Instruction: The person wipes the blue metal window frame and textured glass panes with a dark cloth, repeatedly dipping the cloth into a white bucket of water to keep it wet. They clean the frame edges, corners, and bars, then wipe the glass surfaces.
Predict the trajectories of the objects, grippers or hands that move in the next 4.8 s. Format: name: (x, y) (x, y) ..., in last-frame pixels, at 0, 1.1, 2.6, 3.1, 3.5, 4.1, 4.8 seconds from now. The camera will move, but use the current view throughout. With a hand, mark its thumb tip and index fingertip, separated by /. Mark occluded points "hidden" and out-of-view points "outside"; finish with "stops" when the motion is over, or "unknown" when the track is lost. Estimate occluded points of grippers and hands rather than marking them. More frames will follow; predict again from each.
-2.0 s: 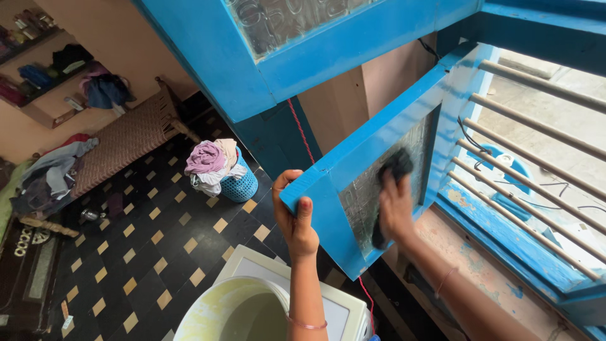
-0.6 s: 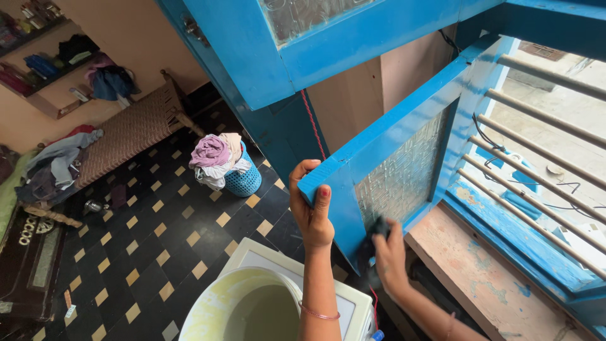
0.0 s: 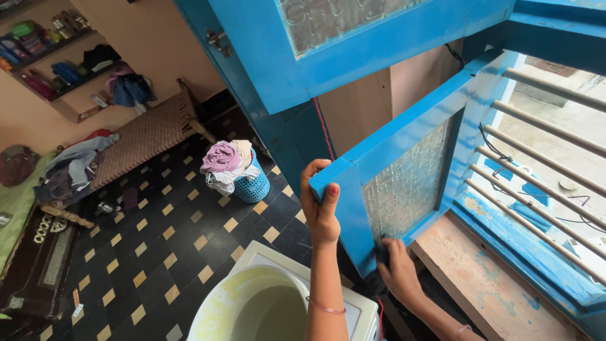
dark cloth: (379, 263) (486, 50) (603, 284) (558, 314) (488, 157) (569, 62) (525, 80)
small blue window shutter with textured glass: (409, 180) (404, 188) (524, 183) (531, 184) (533, 186) (573, 193) (573, 190)
left hand: (333, 185)/(326, 165) (334, 194)/(329, 170) (540, 285)/(521, 231) (548, 270)/(547, 243) (494, 180)/(485, 157) (546, 66)/(549, 47) (518, 102)/(516, 90)
right hand: (377, 261)/(381, 239) (467, 84)/(477, 55) outside (581, 322)/(594, 320) (580, 242)/(602, 226) outside outside

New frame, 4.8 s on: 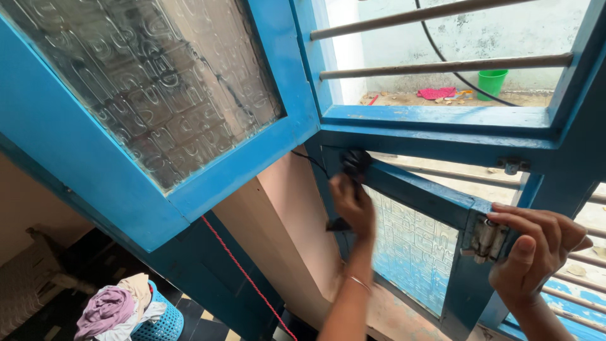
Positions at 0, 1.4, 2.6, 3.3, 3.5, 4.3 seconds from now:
dark cloth: (354, 168) (369, 210) (433, 312) (452, 288) (463, 270) (459, 252)
left hand: (356, 184)/(352, 175) (371, 226)/(376, 215) (435, 318)/(428, 302) (477, 208)/(435, 147) (474, 211)/(428, 127) (422, 195)/(408, 129)
right hand: (523, 246)/(496, 233) (521, 241)/(506, 227) (518, 243)/(527, 226) (467, 308)/(451, 295) (471, 284)/(459, 271) (466, 268)/(468, 258)

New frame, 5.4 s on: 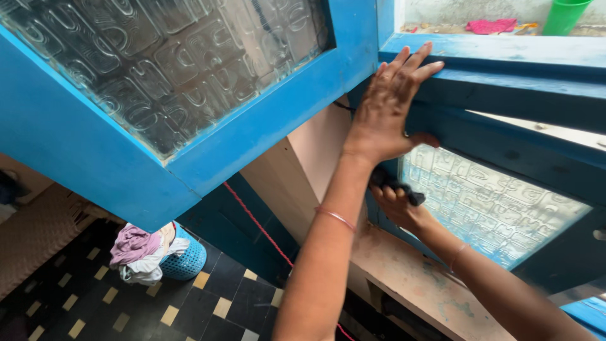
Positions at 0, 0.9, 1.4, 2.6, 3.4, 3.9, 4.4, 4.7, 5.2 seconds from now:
dark cloth: (390, 184) (514, 302) (535, 294) (555, 311) (399, 200) (370, 171) (391, 217) (373, 195) outside
small blue window shutter with textured glass: (485, 207) (489, 220) (498, 227) (468, 315) (366, 278) (372, 284) (378, 299) (384, 313) (390, 291)
left hand: (436, 144)/(443, 64) (441, 141)/(447, 64) (461, 152)/(448, 71) outside/(431, 310) (319, 333)/(319, 305) (323, 336)/(323, 308) outside/(331, 321) outside/(337, 323) outside/(335, 321)
right hand: (386, 200)/(378, 185) (506, 305)/(500, 296) (512, 300)/(510, 288) (597, 330)/(580, 279) (353, 281)/(338, 286) (361, 161)/(352, 159) (379, 122)/(361, 120) (383, 183)/(353, 187) outside

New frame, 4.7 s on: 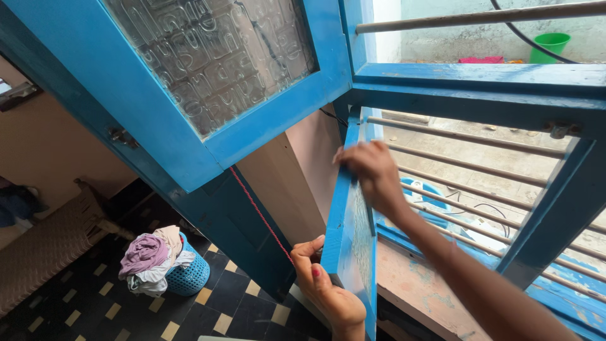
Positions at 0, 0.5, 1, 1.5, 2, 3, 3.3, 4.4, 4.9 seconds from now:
dark cloth: (352, 169) (359, 284) (353, 172) (340, 210) (370, 279) (349, 231) outside (371, 192) (339, 309)
small blue window shutter with textured glass: (354, 232) (357, 217) (341, 230) (339, 223) (341, 225) (339, 222) (339, 231) (328, 219) (329, 217)
left hand: (313, 262)/(325, 245) (310, 281)/(325, 245) (307, 271)/(284, 240) (299, 261)/(297, 264) (301, 263)/(298, 263) (304, 276)/(301, 261) (300, 277)/(301, 264) (262, 260)/(267, 247) (259, 255)/(261, 242)
right hand: (359, 160)/(339, 163) (350, 311)/(361, 297) (352, 179)/(363, 152) (338, 220)/(343, 197) (358, 263)/(364, 255) (330, 280)/(338, 256) outside/(346, 326) (367, 200)/(373, 185) (335, 299)/(344, 288)

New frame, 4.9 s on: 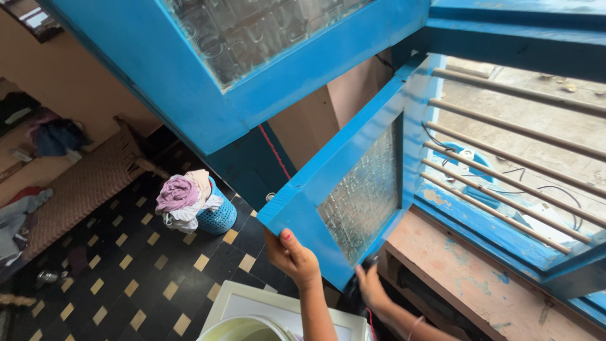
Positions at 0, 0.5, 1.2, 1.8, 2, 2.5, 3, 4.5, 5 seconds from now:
dark cloth: (362, 275) (499, 211) (568, 142) (451, 130) (467, 122) (437, 125) (431, 102) (465, 136) (420, 107)
left hand: (283, 232)/(285, 214) (310, 241)/(287, 251) (502, 172)/(483, 159) (494, 157)/(474, 149) (466, 146)/(452, 138) (437, 133)/(438, 125) (427, 132)/(430, 129) (422, 145)/(425, 145) (437, 138)/(440, 139)
right hand: (358, 265)/(368, 253) (529, 202)/(512, 193) (507, 97)/(514, 74) (443, 68)/(441, 63) (463, 70)/(465, 71) (431, 88)/(435, 51) (429, 108)/(431, 82) (476, 124)/(494, 101) (427, 98)/(430, 97)

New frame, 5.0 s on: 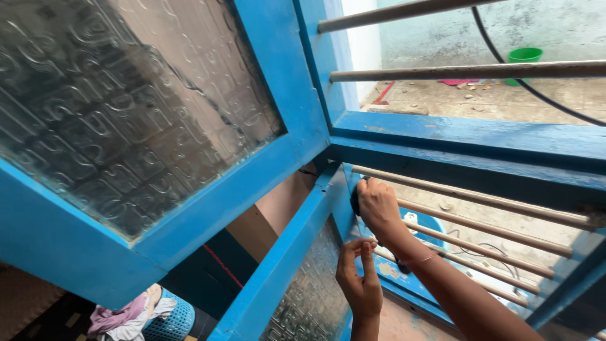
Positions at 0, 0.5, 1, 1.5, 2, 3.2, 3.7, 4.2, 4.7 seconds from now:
dark cloth: (358, 199) (498, 255) (398, 215) (436, 240) (466, 220) outside outside outside outside
left hand: (366, 244)/(371, 243) (374, 244)/(382, 241) (431, 265)/(422, 261) (399, 239)/(405, 222) (463, 227)/(456, 208) outside (510, 314)/(513, 307) outside (552, 313)/(552, 296)
right hand: (362, 191)/(365, 190) (515, 256)/(509, 225) (401, 208)/(400, 192) (478, 245)/(485, 222) (484, 264)/(473, 231) outside outside outside outside

